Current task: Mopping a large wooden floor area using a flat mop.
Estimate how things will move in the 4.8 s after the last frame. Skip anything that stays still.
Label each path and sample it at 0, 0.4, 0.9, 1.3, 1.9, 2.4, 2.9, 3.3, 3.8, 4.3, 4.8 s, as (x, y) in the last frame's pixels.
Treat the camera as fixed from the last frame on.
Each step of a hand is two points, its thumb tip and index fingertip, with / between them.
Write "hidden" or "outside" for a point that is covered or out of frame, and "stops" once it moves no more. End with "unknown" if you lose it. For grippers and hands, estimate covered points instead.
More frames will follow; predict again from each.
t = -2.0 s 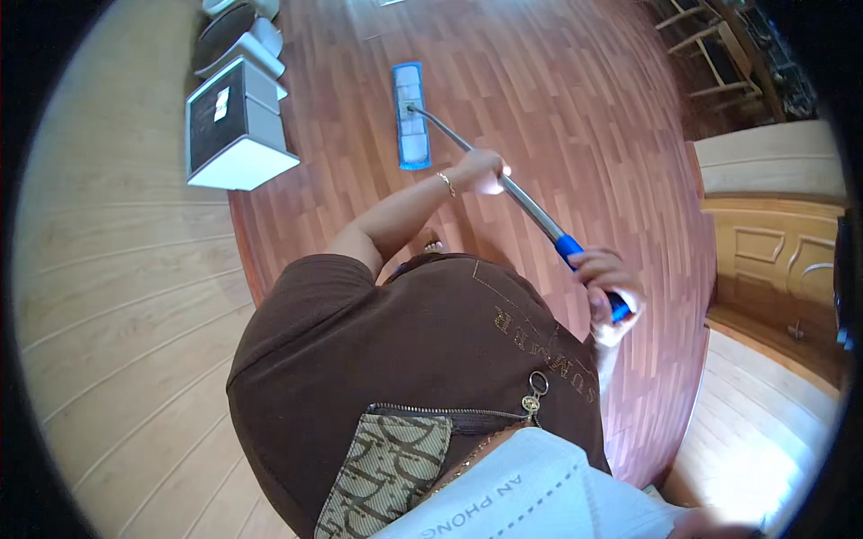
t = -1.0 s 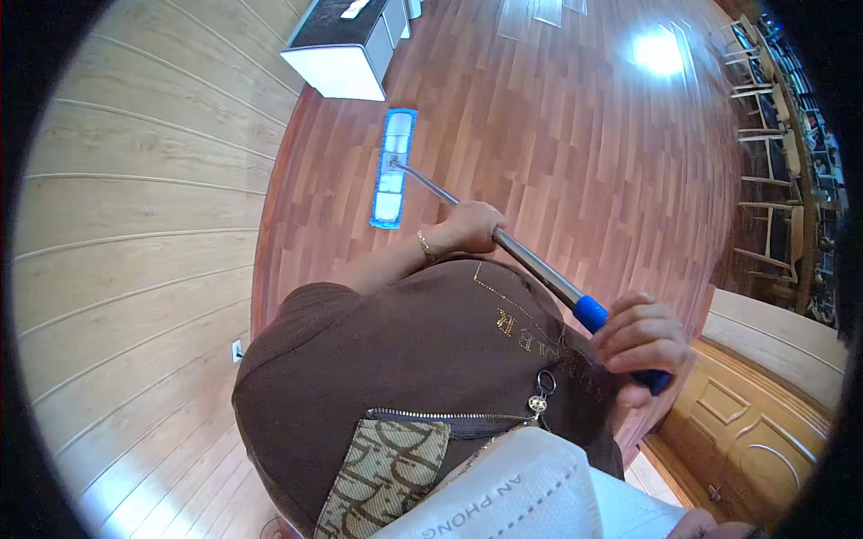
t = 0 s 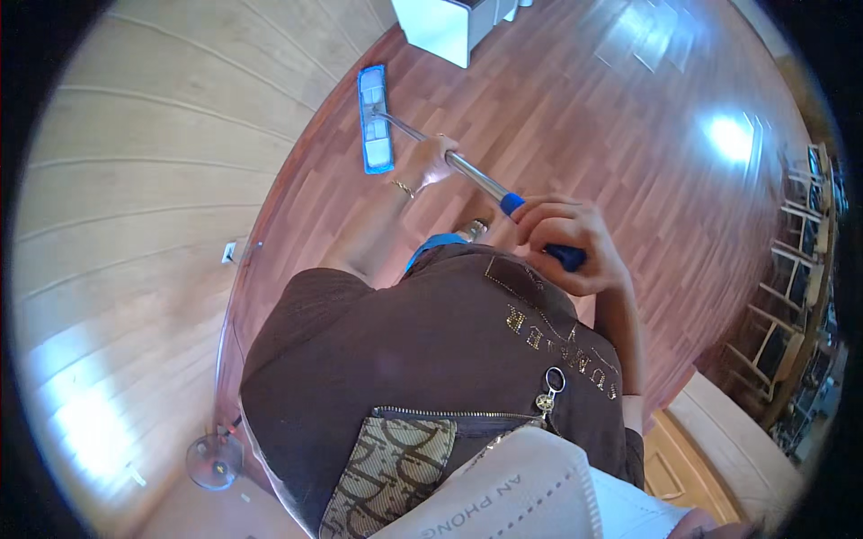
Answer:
blue flat mop with metal handle: (376, 115) (328, 205) (331, 224) (396, 154) (532, 143) (552, 131) (551, 133) (609, 168) (615, 281) (508, 388) (372, 400)
left hand: (459, 161)/(451, 159) (417, 209)/(408, 211) (425, 216)/(412, 222) (485, 192)/(467, 196) (550, 213)/(540, 202) (364, 321)/(356, 187) (360, 234)/(329, 191) (366, 120)/(360, 72) (517, 28)/(558, 16) (556, 144)/(604, 142) (490, 330)/(508, 350)
right hand: (533, 257)/(540, 249) (523, 286)/(525, 273) (529, 262)/(527, 260) (570, 314)/(579, 312) (503, 382)/(530, 352) (430, 180)/(446, 166) (455, 161)/(463, 159) (486, 133)/(498, 149) (561, 176)/(563, 176) (520, 263)/(521, 270) (438, 333)/(427, 329)

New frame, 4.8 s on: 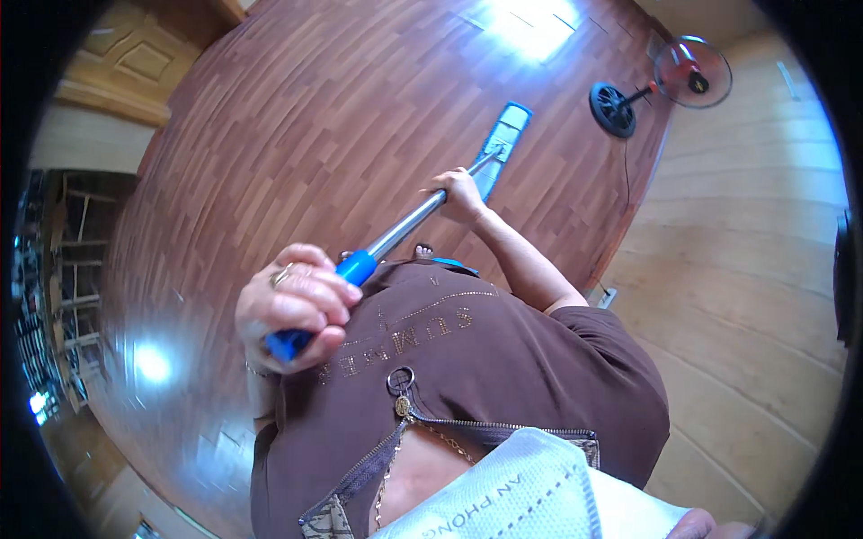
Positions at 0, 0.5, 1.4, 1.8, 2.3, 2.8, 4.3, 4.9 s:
blue flat mop with metal handle: (500, 150) (539, 232) (493, 113) (397, 53) (257, 158) (254, 306) (392, 32) (440, 71)
left hand: (348, 334)/(324, 327) (406, 256)/(409, 247) (383, 171)/(382, 164) (392, 159)/(386, 147) (371, 216)/(359, 222) (373, 301)/(358, 337) (343, 126)/(333, 112) (317, 121)/(313, 114)
right hand: (422, 196)/(435, 199) (490, 225)/(501, 235) (463, 149)/(473, 152) (413, 109)/(410, 107) (316, 202)/(313, 190) (328, 317)/(320, 314) (392, 87)/(390, 85) (418, 114)/(427, 112)

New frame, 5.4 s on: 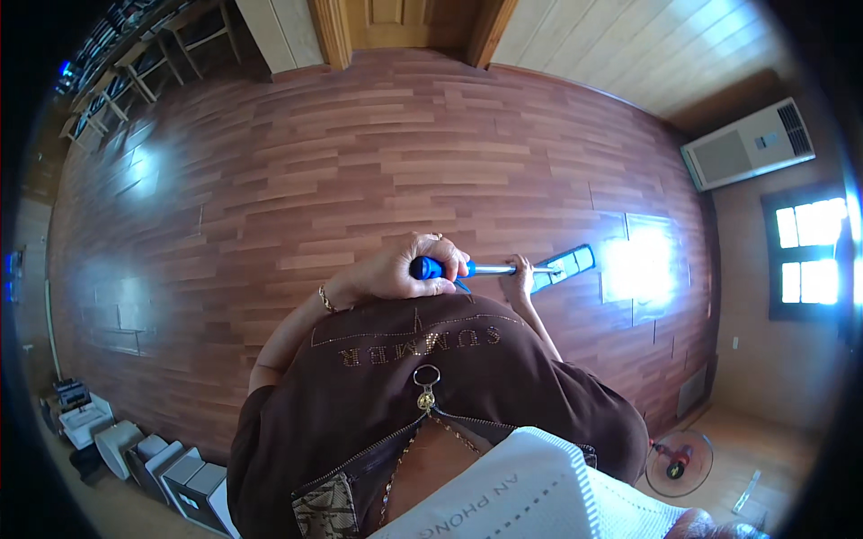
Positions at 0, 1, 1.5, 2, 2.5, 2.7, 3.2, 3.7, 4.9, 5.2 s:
blue flat mop with metal handle: (554, 269) (357, 114) (268, 226) (274, 306) (327, 232) (376, 193) (511, 191) (534, 250) (323, 275) (308, 359)
left hand: (452, 295)/(448, 284) (380, 256)/(370, 246) (345, 385)/(335, 389) (424, 492)/(415, 500) (376, 515)/(361, 518) (336, 469)/(326, 468) (375, 284)/(375, 281) (404, 302)/(401, 296) (491, 433)/(470, 450) (505, 333)/(450, 334)
right hand: (503, 266)/(504, 262) (351, 190)/(344, 176) (306, 309)/(285, 301) (333, 382)/(319, 375) (335, 335)/(335, 324) (351, 287)/(350, 280) (453, 229)/(460, 226) (482, 265)/(483, 261) (365, 323)/(336, 317) (423, 246)/(345, 225)

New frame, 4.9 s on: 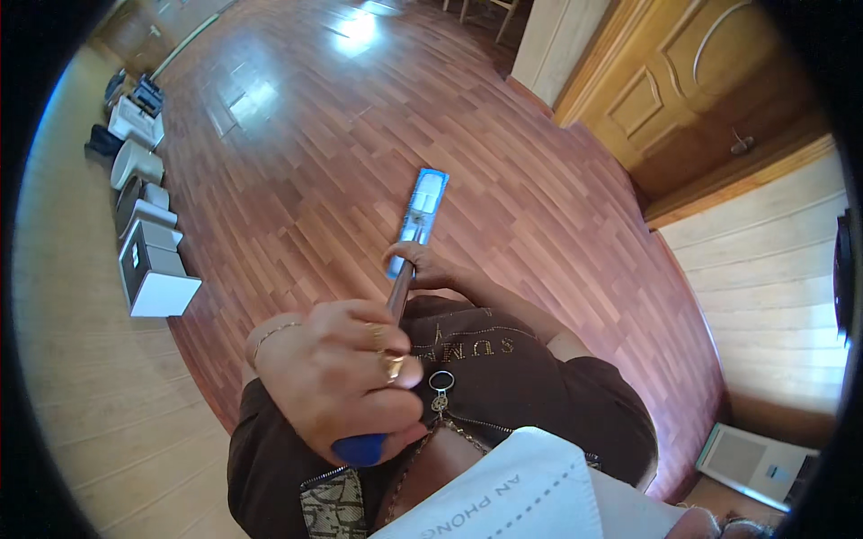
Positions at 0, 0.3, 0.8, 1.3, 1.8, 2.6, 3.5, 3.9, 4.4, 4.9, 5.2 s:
blue flat mop with metal handle: (418, 221) (364, 242) (377, 232) (355, 212) (347, 153) (374, 125) (510, 159) (482, 110) (382, 87) (288, 137) (261, 181)
left hand: (412, 422)/(389, 413) (496, 373)/(465, 332) (499, 297)/(495, 281) (475, 267)/(471, 256) (419, 217)/(423, 201) (449, 194)/(446, 191) (538, 286)/(537, 283) (532, 201)/(526, 200) (439, 143)/(441, 142) (354, 170)/(354, 165) (326, 207)/(325, 200)
right hand: (397, 288)/(385, 262) (507, 267)/(476, 201) (593, 443)/(577, 387) (504, 386)/(501, 344) (427, 259)/(423, 246) (495, 238)/(506, 183) (492, 334)/(506, 338) (492, 212)/(511, 221) (432, 171)/(443, 154) (397, 161)/(394, 156) (378, 172)/(382, 167)

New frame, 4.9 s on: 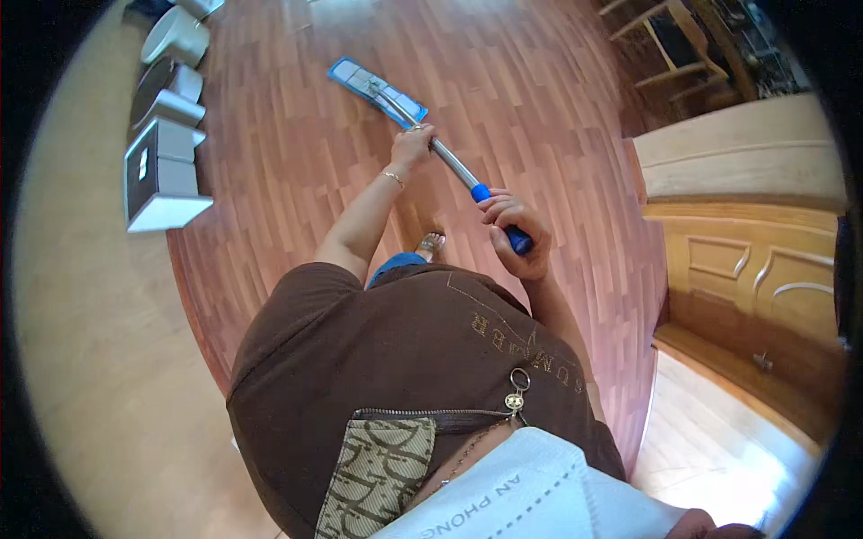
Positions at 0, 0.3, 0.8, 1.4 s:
blue flat mop with metal handle: (376, 90) (324, 145) (335, 210) (486, 129)
left hand: (430, 145)/(432, 140) (385, 178)/(387, 171) (421, 223)/(411, 224) (514, 208)/(510, 206)
right hand: (496, 227)/(498, 227) (477, 261)/(485, 259) (574, 341)/(588, 318) (566, 381)/(581, 369)

